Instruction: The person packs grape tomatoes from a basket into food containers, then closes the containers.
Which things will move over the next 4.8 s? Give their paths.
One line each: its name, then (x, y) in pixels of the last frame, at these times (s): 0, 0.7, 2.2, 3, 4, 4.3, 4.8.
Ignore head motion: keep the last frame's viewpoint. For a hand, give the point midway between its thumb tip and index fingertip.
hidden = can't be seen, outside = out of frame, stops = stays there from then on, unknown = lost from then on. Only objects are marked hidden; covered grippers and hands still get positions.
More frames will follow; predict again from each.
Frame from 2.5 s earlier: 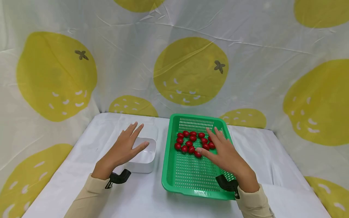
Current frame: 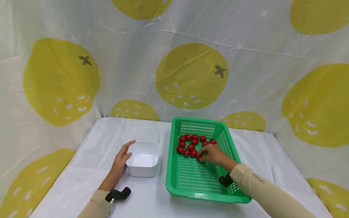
red grape tomato: (199, 159) (199, 158) (179, 143) (160, 143) (149, 149) (149, 150) (150, 161)
right hand: (202, 158) (202, 158) (183, 143) (164, 143) (152, 148) stops

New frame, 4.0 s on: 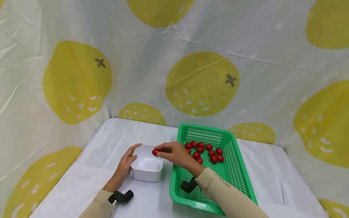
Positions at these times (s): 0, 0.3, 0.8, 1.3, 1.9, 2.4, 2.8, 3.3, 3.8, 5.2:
red grape tomato: (155, 153) (155, 154) (155, 166) stops
right hand: (159, 152) (159, 154) (159, 154) (159, 153) (164, 149) (183, 149) (195, 149) (203, 155) (203, 161) (202, 161)

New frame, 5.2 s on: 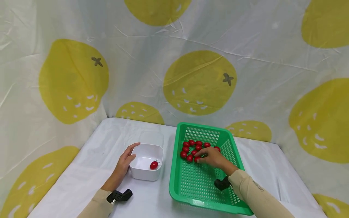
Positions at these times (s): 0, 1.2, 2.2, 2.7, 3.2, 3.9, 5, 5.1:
red grape tomato: (197, 159) (185, 150) (164, 146) (156, 149) (152, 157) (146, 169) stops
right hand: (200, 159) (192, 150) (167, 147) (158, 149) (154, 156) (154, 159) stops

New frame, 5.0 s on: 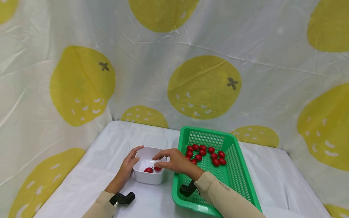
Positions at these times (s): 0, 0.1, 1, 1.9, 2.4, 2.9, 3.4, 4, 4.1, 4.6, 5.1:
right hand: (157, 163) (157, 164) (168, 157) (190, 156) (195, 160) (196, 161) (196, 164) (197, 166) (197, 166) (197, 167) (196, 164)

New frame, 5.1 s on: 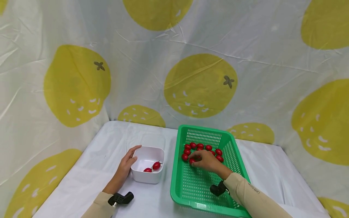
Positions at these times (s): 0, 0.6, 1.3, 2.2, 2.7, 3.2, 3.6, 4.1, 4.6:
red grape tomato: (192, 160) (190, 154) (186, 148) (167, 146) (159, 146) (154, 147) (154, 147) (154, 150) (146, 160)
right hand: (194, 162) (191, 155) (189, 148) (169, 147) (161, 146) (156, 147) (156, 148) (156, 150) (157, 152)

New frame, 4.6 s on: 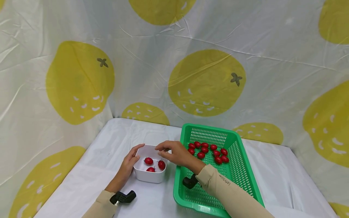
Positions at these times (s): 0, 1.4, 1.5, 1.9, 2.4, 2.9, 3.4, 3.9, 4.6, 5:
right hand: (160, 152) (165, 149) (168, 148) (179, 147) (189, 146) (193, 149) (192, 154) (191, 157) (191, 163) (192, 162)

